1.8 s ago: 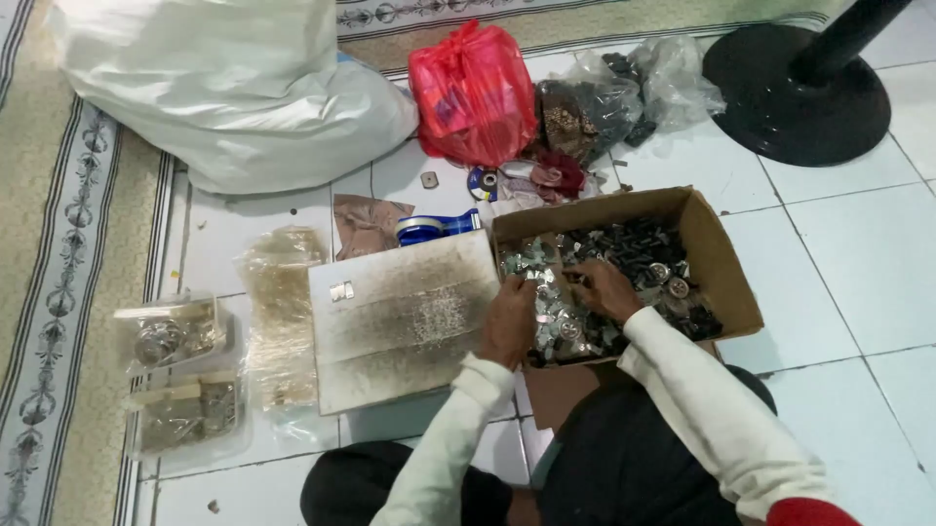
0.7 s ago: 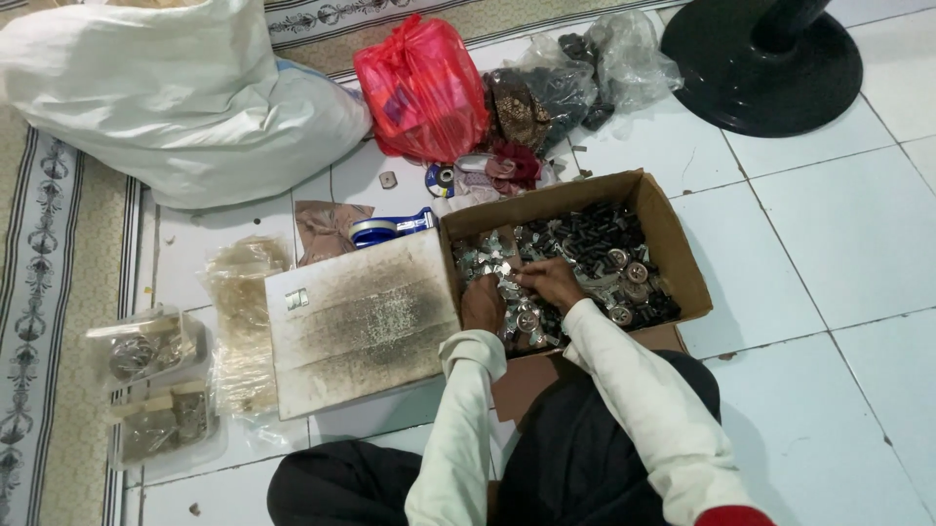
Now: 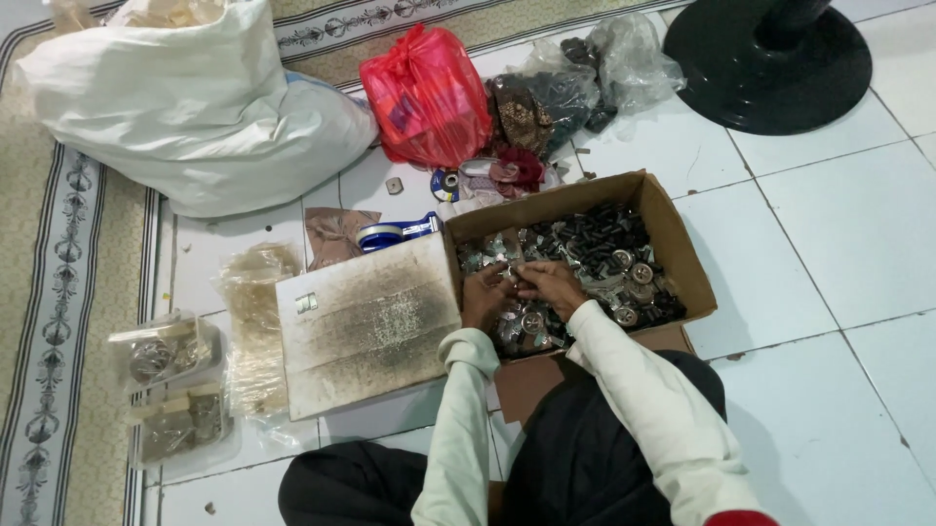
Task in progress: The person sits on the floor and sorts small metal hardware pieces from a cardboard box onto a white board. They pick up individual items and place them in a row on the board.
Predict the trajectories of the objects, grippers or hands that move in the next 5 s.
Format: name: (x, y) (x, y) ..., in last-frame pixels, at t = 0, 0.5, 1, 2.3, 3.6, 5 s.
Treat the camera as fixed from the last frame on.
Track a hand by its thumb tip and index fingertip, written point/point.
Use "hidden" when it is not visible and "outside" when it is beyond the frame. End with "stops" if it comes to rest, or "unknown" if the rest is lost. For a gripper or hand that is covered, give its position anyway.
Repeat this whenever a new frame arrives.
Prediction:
small silver metal clip: (505, 275) (501, 271) (509, 269) (501, 279) (333, 294) (325, 290)
small silver metal clip: (516, 270) (515, 265) (518, 268) (531, 265) (330, 291) (334, 285)
left hand: (516, 280)/(509, 265) (508, 275)/(503, 264) (513, 277)/(506, 265) (503, 291)/(508, 282) (325, 293)/(325, 292) (319, 300)/(321, 299)
right hand: (516, 267)/(515, 268) (518, 271)/(516, 260) (516, 268)/(519, 263) (526, 265)/(527, 265) (329, 286)/(332, 282) (347, 283)/(336, 270)

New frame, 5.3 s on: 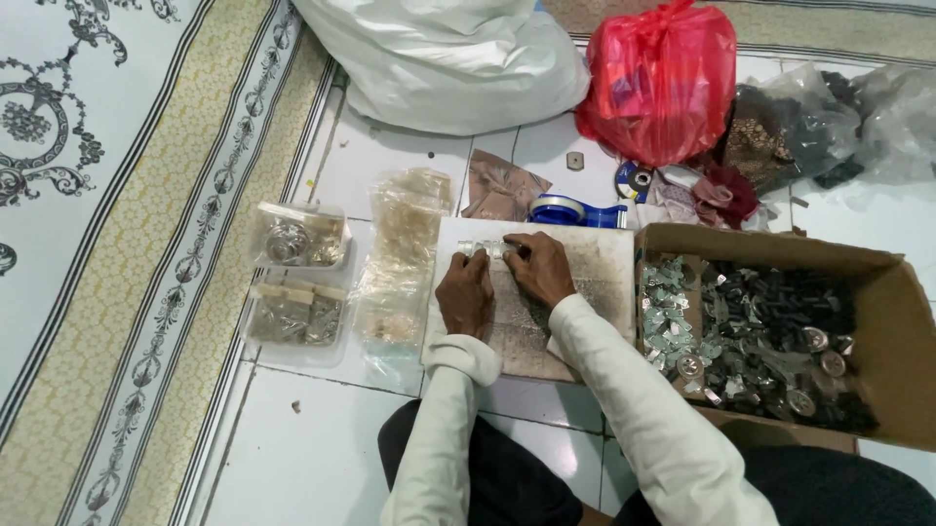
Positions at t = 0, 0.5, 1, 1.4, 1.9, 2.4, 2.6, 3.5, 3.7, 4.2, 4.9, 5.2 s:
small silver metal clip: hidden hidden hidden hidden hidden hidden hidden (683, 300) (700, 311) (649, 322) (553, 289) (519, 256)
small silver metal clip: hidden hidden hidden hidden hidden hidden hidden (722, 306) (725, 313) (679, 323) (569, 291) (540, 256)
left hand: (484, 262)/(485, 259) (480, 259)/(479, 251) (539, 276)/(543, 271) (649, 318)/(649, 324) (638, 320)/(634, 322) (664, 311)/(654, 319) (659, 312)/(645, 322) (680, 303)/(679, 301) (699, 318)/(694, 312) (660, 333)/(641, 312) (555, 293)/(546, 287) (516, 262)/(514, 255)
right hand: (510, 254)/(505, 236) (506, 254)/(507, 238) (698, 286)/(698, 272) (680, 325)/(667, 306) (685, 321)/(678, 308) (691, 330)/(685, 330) (688, 330)/(683, 321) (706, 307)/(708, 297) (707, 313)/(710, 302) (669, 330)/(676, 308) (560, 288)/(561, 288) (538, 258)/(542, 256)

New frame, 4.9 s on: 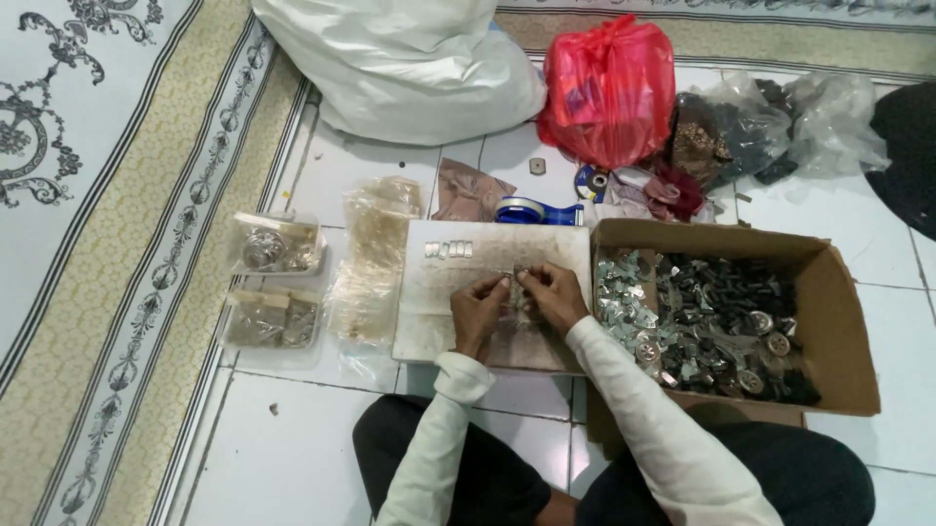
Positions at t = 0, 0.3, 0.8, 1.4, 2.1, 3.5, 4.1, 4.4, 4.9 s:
small silver metal clip: (507, 276) (478, 249) (478, 248) (477, 243) (477, 242) (471, 250) stops
small silver metal clip: (518, 275) (496, 247) (490, 245) stops
left hand: (508, 279)/(502, 275) (476, 254)/(474, 249) (477, 250)/(473, 249) (482, 254)/(481, 251) (479, 254)/(477, 251) (490, 259)/(489, 253) (498, 262)/(496, 250) (501, 266)/(503, 257) (606, 316)/(608, 302)
right hand: (513, 274)/(515, 275) (497, 250)/(501, 249) (494, 246)/(496, 241) (492, 247)/(491, 239) (517, 244)/(521, 240) (665, 287)/(665, 277) (667, 284)/(667, 275) (660, 295)/(651, 287) (634, 308)/(634, 302)

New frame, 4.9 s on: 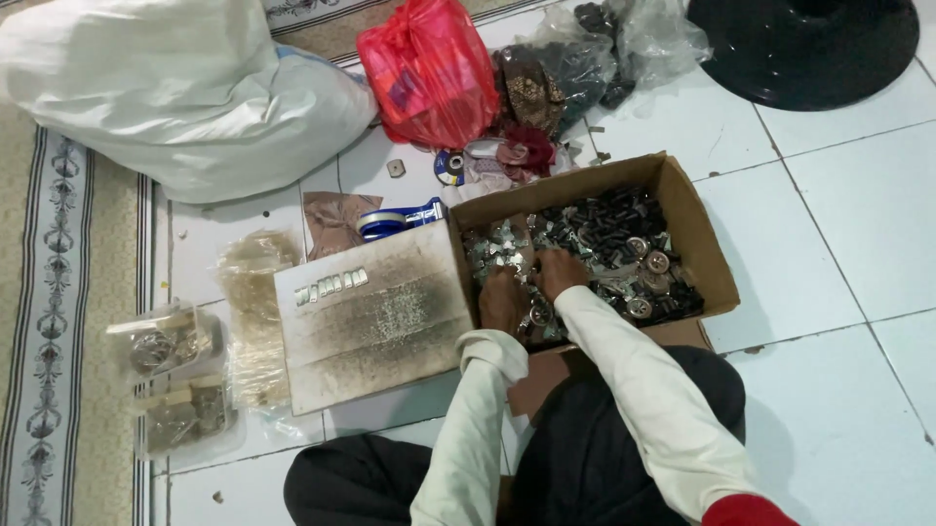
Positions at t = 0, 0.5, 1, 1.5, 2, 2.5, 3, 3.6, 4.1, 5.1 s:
small silver metal clip: hidden (514, 264) (511, 266) (520, 266) (516, 260) (515, 258) (511, 259) (503, 261) (506, 263) (385, 285)
small silver metal clip: hidden hidden hidden hidden hidden hidden hidden (523, 266) (521, 262) (419, 281)
left hand: (518, 289)/(516, 275) (516, 266)/(514, 261) (515, 270)/(517, 266) (525, 269)/(520, 260) (515, 265)/(513, 258) (510, 260)/(512, 255) (508, 262)/(510, 257) (498, 261)/(499, 254) (501, 262)/(500, 255) (381, 287)/(383, 281)
right hand: (536, 274)/(536, 268) (535, 262)/(538, 257) (529, 264)/(530, 259) (530, 265)/(525, 254) (532, 262)/(533, 252) (533, 261)/(530, 249) (554, 258)/(551, 241) (535, 287)/(524, 280) (518, 265)/(523, 254) (415, 287)/(416, 283)

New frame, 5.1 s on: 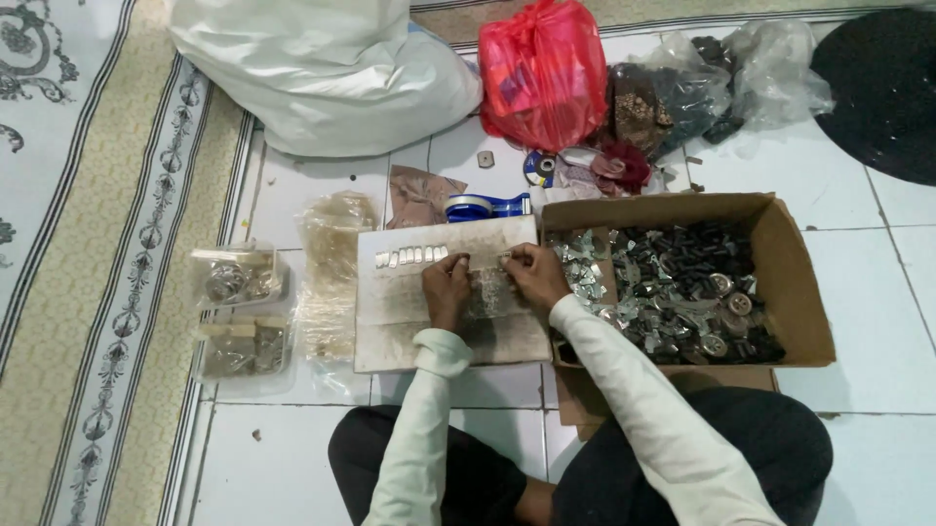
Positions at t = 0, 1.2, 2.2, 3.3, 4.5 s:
small silver metal clip: (467, 259) (451, 249) (449, 250) (446, 249) (457, 248)
small silver metal clip: (505, 260) (463, 248) (466, 243) (462, 248) (469, 247)
left hand: (463, 259)/(465, 255) (454, 256)/(449, 259) (452, 260)/(453, 252) (454, 258)/(454, 251) (574, 291)/(574, 273)
right hand: (500, 264)/(501, 262) (460, 250)/(466, 246) (472, 247)/(467, 230) (479, 257)/(476, 236) (592, 277)/(586, 263)

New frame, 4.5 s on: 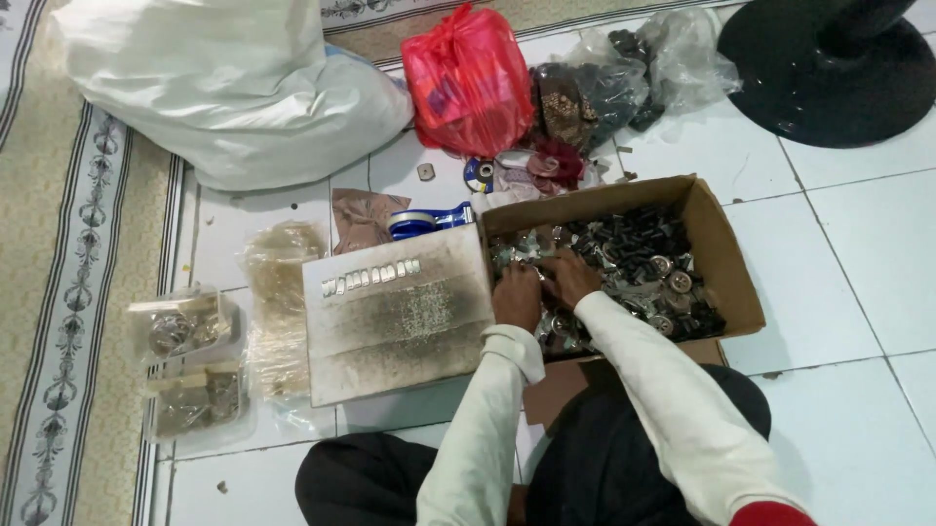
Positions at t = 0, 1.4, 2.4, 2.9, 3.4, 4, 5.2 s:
small silver metal clip: hidden hidden (528, 251) (526, 249) (488, 266) (430, 265) (427, 262)
small silver metal clip: hidden hidden (541, 262) (546, 273) (503, 271) (452, 256) (448, 257)
left hand: (529, 293)/(526, 275) (519, 262)/(513, 246) (530, 255)/(522, 242) (529, 254)/(518, 241) (495, 271)/(483, 259) (430, 267)/(420, 264) (429, 276)/(426, 264)
right hand: (544, 277)/(536, 264) (536, 268)/(537, 264) (541, 274)/(541, 262) (555, 279)/(548, 274) (501, 275)/(504, 267) (456, 256)/(458, 253) (451, 261)/(452, 250)

